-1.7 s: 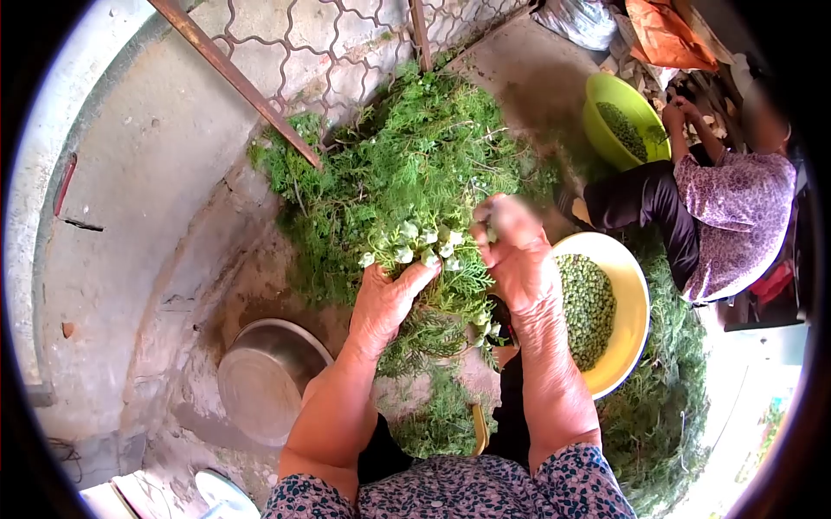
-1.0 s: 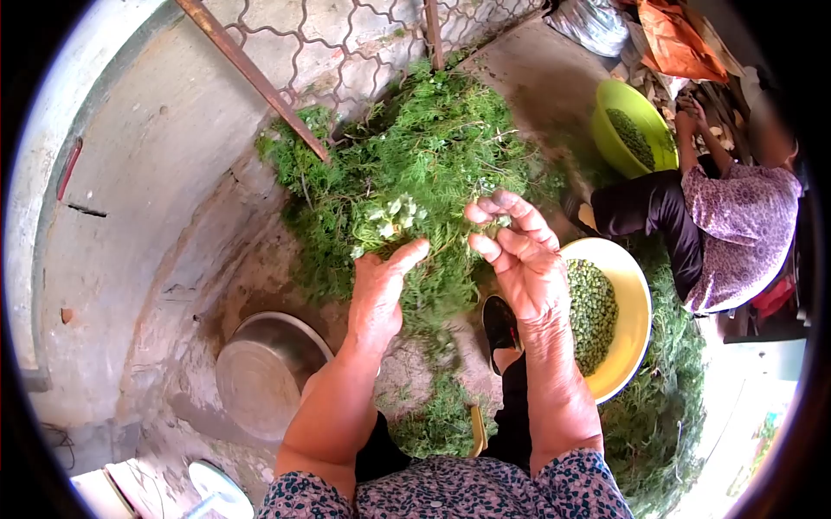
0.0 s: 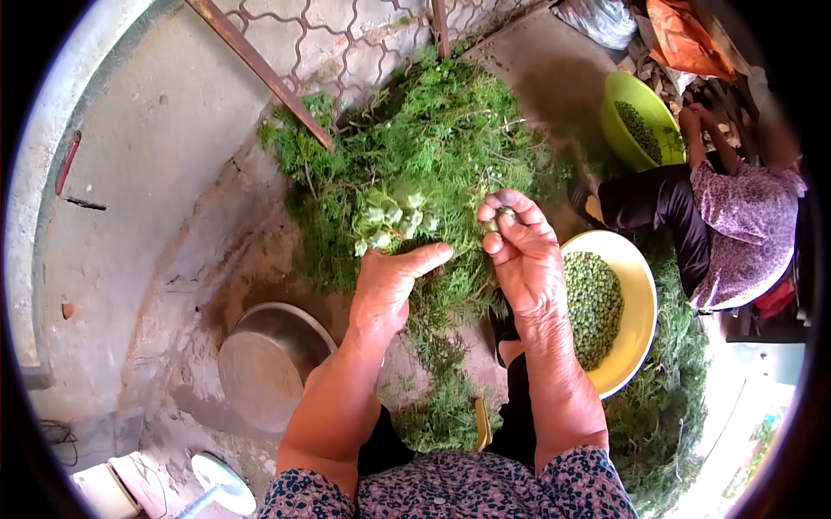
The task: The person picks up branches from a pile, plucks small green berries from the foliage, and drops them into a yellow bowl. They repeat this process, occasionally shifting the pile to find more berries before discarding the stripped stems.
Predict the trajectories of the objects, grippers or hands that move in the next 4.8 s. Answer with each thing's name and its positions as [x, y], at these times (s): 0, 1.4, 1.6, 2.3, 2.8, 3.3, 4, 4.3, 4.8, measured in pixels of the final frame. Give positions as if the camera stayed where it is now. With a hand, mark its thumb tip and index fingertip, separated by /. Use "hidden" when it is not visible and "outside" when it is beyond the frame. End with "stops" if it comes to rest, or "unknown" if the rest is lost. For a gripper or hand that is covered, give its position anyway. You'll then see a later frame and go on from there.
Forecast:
green cypress branch: [426, 253] [455, 273] [468, 268] [471, 269] [462, 274] [457, 274] [454, 298] [458, 294] [462, 300]
handful of green berries: hidden hidden hidden hidden hidden hidden [479, 249] [518, 238] hidden
left hand: [448, 246]/[434, 216] [454, 246]/[456, 234] [459, 249]/[460, 232] [481, 260]/[474, 241] [477, 260]/[464, 234] [448, 244]/[448, 230] [470, 268]/[464, 247] [465, 265]/[460, 245] [468, 281]/[478, 258]
right hand: [509, 215]/[505, 195] [492, 227]/[482, 221] [530, 213]/[522, 208] [530, 243]/[525, 236] [521, 250]/[523, 238] [620, 299]/[625, 287] [473, 267]/[481, 237] [532, 228]/[518, 227] [482, 257]/[485, 220]

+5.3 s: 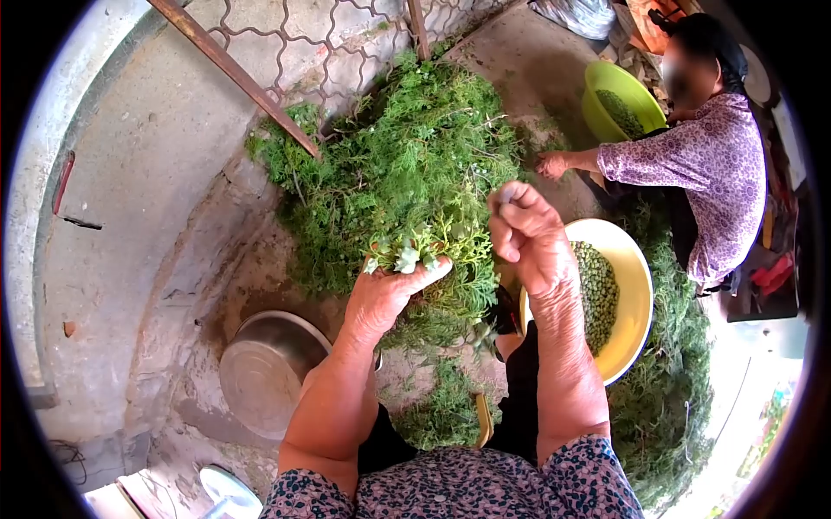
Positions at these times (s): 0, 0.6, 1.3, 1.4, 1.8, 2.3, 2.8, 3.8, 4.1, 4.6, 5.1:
green cypress branch: [441, 279] [438, 278] [436, 279] [437, 279] [416, 271] [414, 275] [417, 272] [444, 275] stops
handful of green berries: hidden [473, 220] [476, 229] [477, 231] [479, 236] hidden hidden [507, 216] [492, 235] [509, 229] [482, 239]
left hand: [440, 270]/[447, 247] [449, 255]/[441, 241] [439, 246]/[437, 228] [437, 247]/[436, 232] [405, 229]/[420, 229] [424, 223]/[438, 223] [438, 237]/[434, 230] [459, 251]/[457, 234] [458, 250]/[454, 239] [452, 249]/[446, 231] [458, 254]/[436, 233]
right hand: [510, 199]/[504, 192] [461, 230]/[463, 216] [466, 245]/[448, 223] [458, 250]/[456, 218] [486, 227]/[479, 220] [441, 249]/[448, 228] [498, 214]/[498, 205] [500, 213]/[497, 199] [468, 247]/[466, 224] [500, 216]/[496, 207] [464, 246]/[465, 218]

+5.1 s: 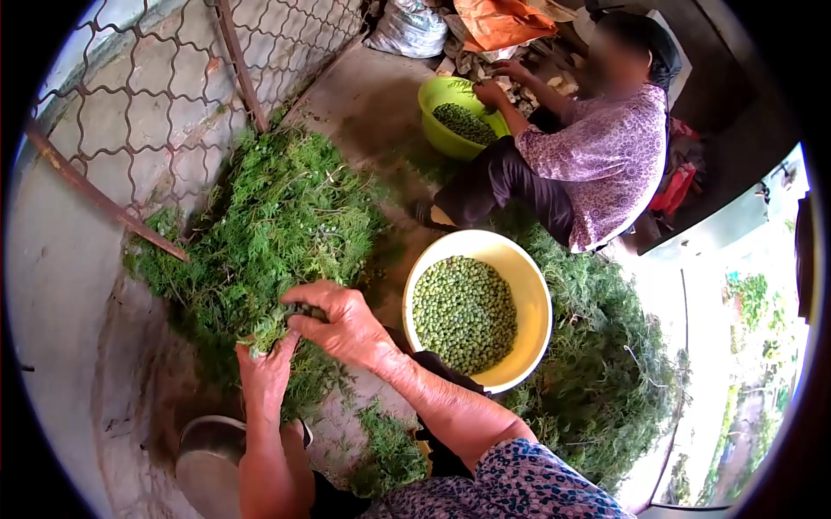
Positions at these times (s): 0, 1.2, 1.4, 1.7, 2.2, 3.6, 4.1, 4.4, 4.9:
green cypress branch: [292, 353] [298, 361] [299, 355] [298, 358] [293, 349] [294, 353] [298, 365] [314, 356] [301, 368]
handful of green berries: [308, 311] [308, 318] [310, 308] [311, 307] [322, 294] hidden [310, 313] hidden hidden
left hand: [296, 330]/[277, 316] [307, 340]/[292, 334] [307, 335]/[295, 324] [287, 327]/[281, 323] [271, 316]/[278, 329] [268, 323]/[272, 315] [281, 332]/[281, 323] [283, 322]/[291, 319] [288, 336]/[293, 347]
right hand: [295, 324]/[288, 299] [292, 329]/[284, 310] [295, 323]/[293, 308] [295, 317]/[296, 301] [311, 283]/[308, 273] [298, 320]/[285, 301] [293, 326]/[287, 312] [368, 278]/[368, 272] [502, 306]/[502, 296]

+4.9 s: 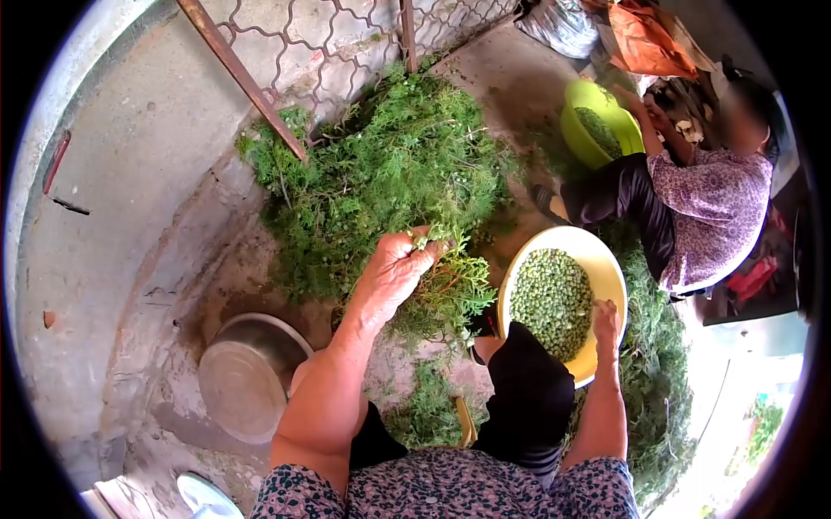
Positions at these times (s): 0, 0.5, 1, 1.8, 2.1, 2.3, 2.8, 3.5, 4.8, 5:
green cypress branch: [444, 283] [444, 288] [430, 289] [437, 291] [433, 269] [423, 264] [421, 290] [431, 428] [478, 437] [476, 432]
left hand: [447, 246]/[443, 260] [454, 258]/[438, 274] [437, 258]/[421, 266] [445, 256]/[441, 253] [424, 230]/[429, 228] [389, 219]/[395, 214] [368, 257]/[375, 253] [373, 422]/[391, 402] [501, 449]/[498, 445] [494, 447]/[493, 443]
right hand: [597, 307]/[598, 298] [502, 241]/[497, 225] [444, 239]/[437, 236] [448, 232]/[443, 233] [516, 212]/[507, 216] [561, 241]/[555, 237] [631, 318]/[630, 307] [472, 446]/[477, 436] [515, 430]/[509, 426] [543, 410]/[535, 410]

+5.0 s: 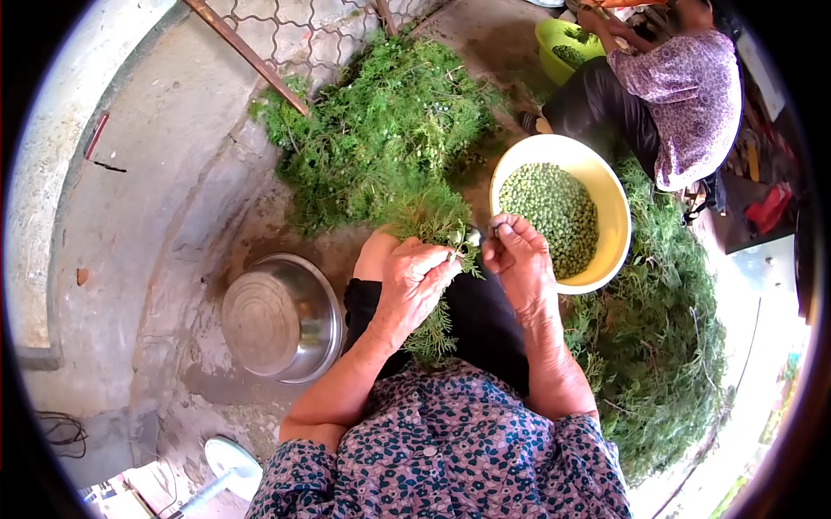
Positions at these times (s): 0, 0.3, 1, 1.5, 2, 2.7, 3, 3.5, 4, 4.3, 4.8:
green cypress branch: [432, 247] [436, 249] [438, 249] [435, 249] [431, 240] [432, 259] [438, 259] [446, 263] [392, 244] [370, 232] [485, 164]
left hand: [457, 267]/[454, 263] [464, 267]/[461, 262] [468, 277]/[461, 282] [460, 265]/[449, 277] [473, 270]/[464, 272] [417, 234]/[409, 227] [425, 237]/[415, 203] [463, 231]/[461, 225] [351, 193]/[367, 180] [323, 184]/[347, 170] [448, 267]/[444, 282]
right hand: [502, 224]/[492, 223] [488, 232]/[479, 233] [484, 247]/[470, 242] [522, 219]/[517, 216] [473, 252]/[477, 248] [578, 211]/[580, 196] [481, 216]/[475, 198] [480, 219]/[477, 205] [531, 223]/[532, 209] [419, 292]/[417, 288] [508, 214]/[504, 224]

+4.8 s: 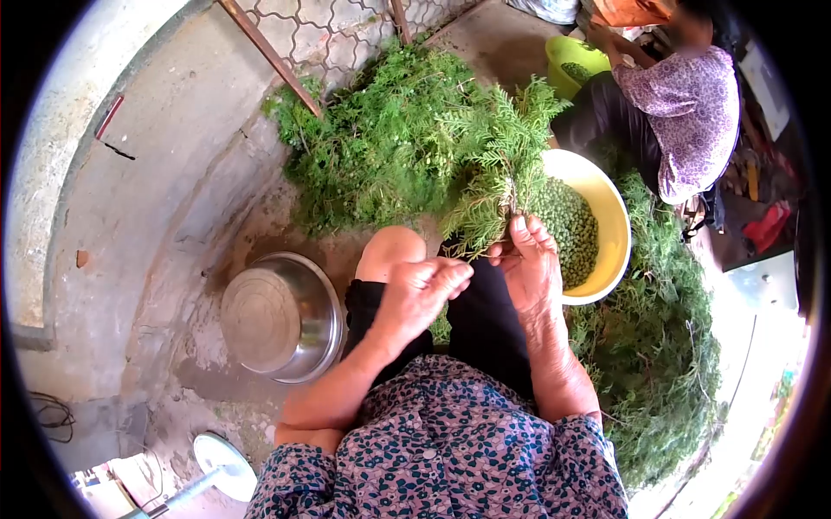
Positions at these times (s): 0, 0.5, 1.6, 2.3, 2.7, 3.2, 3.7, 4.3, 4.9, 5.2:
green cypress branch: [500, 169] [426, 209] [451, 228] [416, 221] [408, 206] [416, 187] [384, 205] [393, 211] [706, 312] hidden
left hand: [461, 264]/[456, 279] [400, 219]/[410, 210] [468, 270]/[471, 260] [360, 202]/[382, 194] [362, 201]/[384, 189] [428, 231]/[415, 212] [395, 221]/[414, 218] [391, 212]/[393, 205] [418, 203]/[415, 188] [408, 195]/[410, 186]
right hand: [520, 217]/[515, 227] [454, 265]/[449, 262] [486, 213]/[471, 212] [569, 220]/[559, 216] [414, 270]/[408, 286] [443, 269]/[442, 258] [445, 276]/[444, 268] [455, 289]/[457, 279] [676, 337]/[681, 337] [620, 302]/[617, 295]

